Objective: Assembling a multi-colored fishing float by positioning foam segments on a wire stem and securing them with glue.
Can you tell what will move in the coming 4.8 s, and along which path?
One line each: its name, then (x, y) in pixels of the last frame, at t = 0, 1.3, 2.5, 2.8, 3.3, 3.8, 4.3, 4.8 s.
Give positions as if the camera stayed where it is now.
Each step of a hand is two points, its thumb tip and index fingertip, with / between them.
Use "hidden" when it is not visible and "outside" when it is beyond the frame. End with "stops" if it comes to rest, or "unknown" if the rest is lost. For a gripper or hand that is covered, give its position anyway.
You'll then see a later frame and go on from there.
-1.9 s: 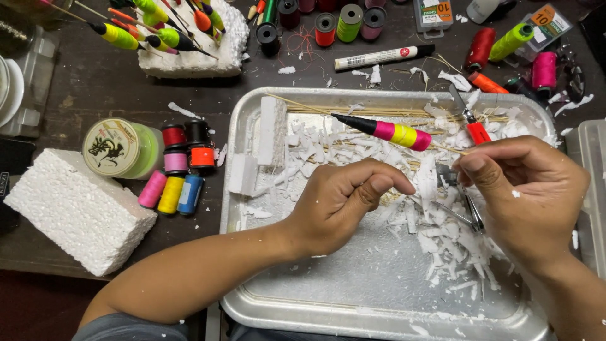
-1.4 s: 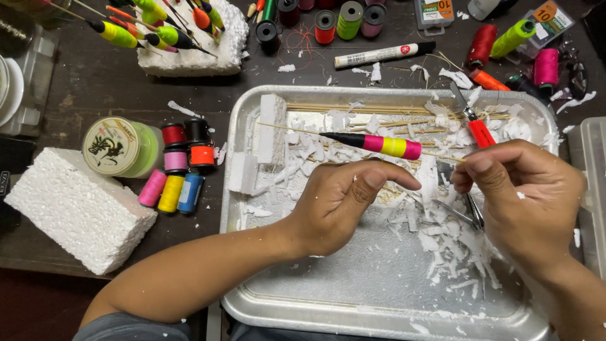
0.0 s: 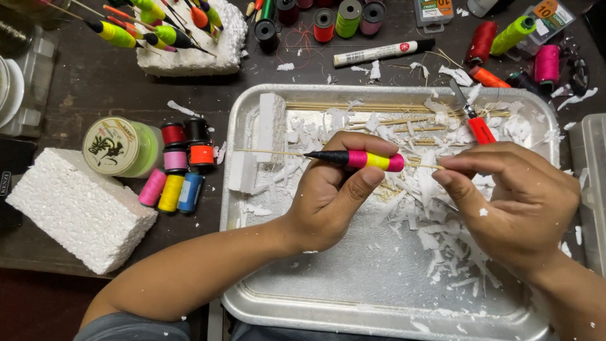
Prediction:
pink, yellow and black fishing float on a thin stem: (362, 159) (382, 137) (379, 154) (378, 164) (367, 151) (386, 130) (391, 125) (381, 142)
neon yellow thread spool: hidden (251, 222) (268, 254) (272, 263) (258, 279) (257, 286) (272, 292) (276, 300)
left hand: (377, 169)/(391, 149) (388, 177)/(399, 172) (387, 173)/(394, 164) (390, 182)/(401, 145) (381, 166)/(392, 139) (385, 177)/(392, 176) stops
right hand: (436, 166)/(449, 164) (471, 149)/(463, 165) (474, 146)/(461, 192) (470, 149)/(468, 201) (448, 156)/(456, 157) (474, 143)/(479, 142) (481, 142)/(473, 158) (491, 144)/(468, 176)

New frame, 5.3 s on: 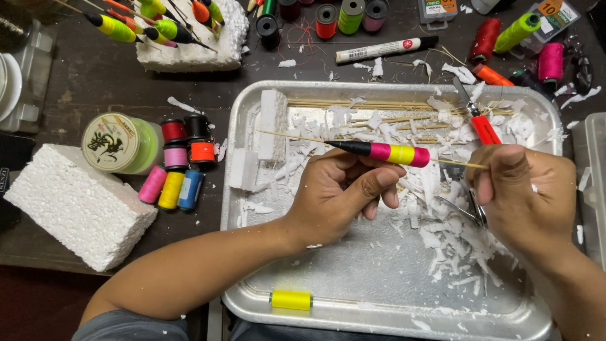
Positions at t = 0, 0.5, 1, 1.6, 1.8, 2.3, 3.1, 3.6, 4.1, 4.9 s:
pink, yellow and black fishing float on a thin stem: (383, 152) (383, 162) (379, 153) (381, 132) (379, 136) (377, 142) (377, 150) (368, 148) (384, 135) (380, 147)
neon yellow thread spool: (291, 299) (291, 299) (291, 299) (304, 295) (305, 295) (304, 297) (270, 281) (268, 283) (269, 272) hidden
left hand: (391, 175)/(400, 171) (387, 175)/(402, 141) (386, 170)/(394, 149) (387, 166)/(390, 166) (386, 166)/(389, 168) (385, 168)/(391, 172) (387, 169)/(396, 161) (382, 165)/(390, 144) (388, 171)/(394, 167) (387, 173)/(396, 171)
right hand: (512, 144)/(483, 206) (489, 145)/(485, 209) (487, 160)/(438, 153) (469, 151)/(472, 153) (477, 150)/(475, 154) (483, 149)/(464, 171) (493, 149)/(470, 208) (455, 174)/(447, 148) (479, 152)/(479, 153) (484, 151)/(463, 184)

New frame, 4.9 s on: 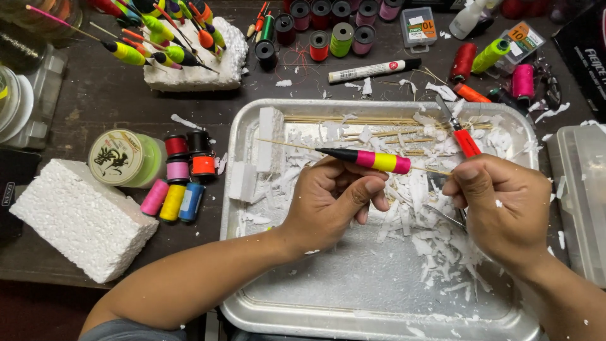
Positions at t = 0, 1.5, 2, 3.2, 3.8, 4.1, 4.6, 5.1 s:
pink, yellow and black fishing float on a thin stem: (370, 159) (385, 146) (373, 157) (365, 169) (374, 159) stops
neon yellow thread spool: hidden (273, 226) hidden hidden (303, 263) (311, 284) (322, 282) (322, 282)
left hand: (376, 182)/(385, 180) (379, 182)/(384, 180) (376, 182)/(386, 181) (378, 182)/(387, 159) (376, 183)/(383, 181) stops
right hand: (464, 161)/(448, 192) (464, 162)/(465, 164) (468, 161)/(454, 185) (431, 178)/(436, 176) (451, 174)/(447, 175) (458, 169)/(443, 193) (444, 171)/(437, 204) (452, 169)/(444, 206)

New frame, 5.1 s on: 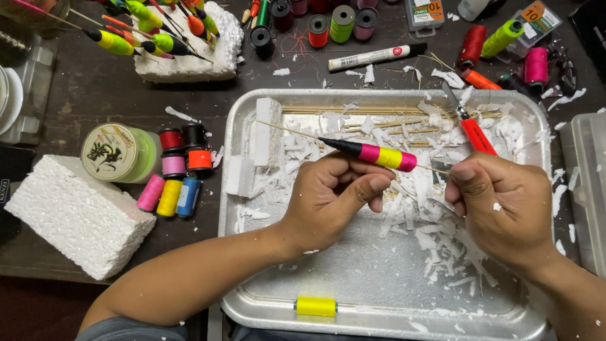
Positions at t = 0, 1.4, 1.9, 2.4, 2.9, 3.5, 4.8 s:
pink, yellow and black fishing float on a thin stem: (374, 154) (365, 156) (380, 157) (376, 152) (379, 149) (383, 145) (370, 164)
left hand: (382, 181)/(388, 178) (377, 172)/(382, 152) (383, 183)/(400, 141) (383, 186)/(394, 181) (391, 197)/(403, 193) (388, 190)/(400, 186) (382, 180)/(398, 156)
right hand: (459, 163)/(450, 201) (435, 177)/(442, 156) (464, 163)/(457, 173) (462, 160)/(456, 170) (461, 160)/(459, 170) (467, 152)/(463, 171) (454, 167)/(452, 217)

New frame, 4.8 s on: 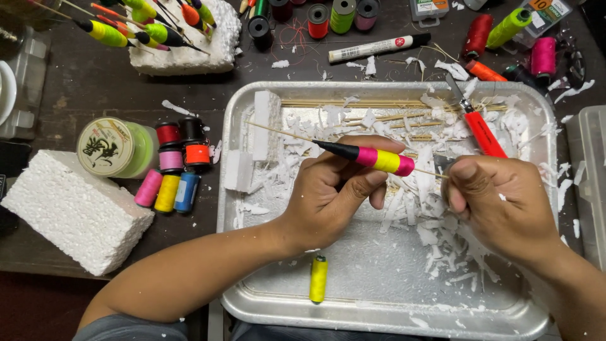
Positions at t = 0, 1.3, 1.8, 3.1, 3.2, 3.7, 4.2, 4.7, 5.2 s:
pink, yellow and black fishing float on a thin stem: (371, 158) (379, 153) (382, 153) (390, 150) (388, 151) (382, 166) (368, 160) (381, 134) (378, 144)
neon yellow thread spool: (318, 279) (318, 279) (318, 279) (318, 279) (318, 279) (318, 279) (318, 279) (314, 270) (303, 274)
left hand: (384, 174)/(400, 150) (389, 183)/(398, 180) (389, 187)/(407, 185) (389, 183)/(412, 186) (387, 179)/(409, 182) (386, 188)/(399, 172) (380, 174)/(394, 159) (373, 170)/(382, 165) (373, 170)/(388, 167)
right hand: (457, 161)/(454, 212) (468, 158)/(462, 174) (467, 158)/(465, 169) (483, 147)/(474, 169) (481, 147)/(471, 168) (469, 155)/(456, 194) (441, 169)/(435, 158) (453, 157)/(459, 158) (458, 155)/(456, 163)

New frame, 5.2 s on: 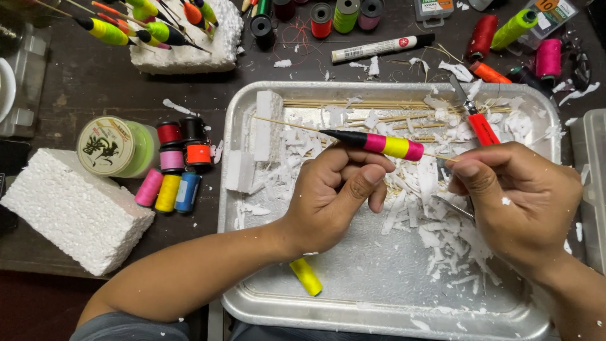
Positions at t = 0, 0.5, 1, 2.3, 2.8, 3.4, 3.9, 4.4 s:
neon yellow thread spool: (305, 276) (311, 259) (320, 275) stops
left hand: (375, 171)/(391, 168) (375, 171)/(389, 168) (376, 171)/(387, 168) (381, 169)/(396, 142) (375, 169)/(384, 165) (385, 182)/(395, 180) stops
right hand: (461, 157)/(459, 165) (460, 160)/(449, 180) (471, 160)/(457, 197) (467, 162)/(462, 170) (479, 155)/(474, 172) (479, 158)/(479, 163) stops

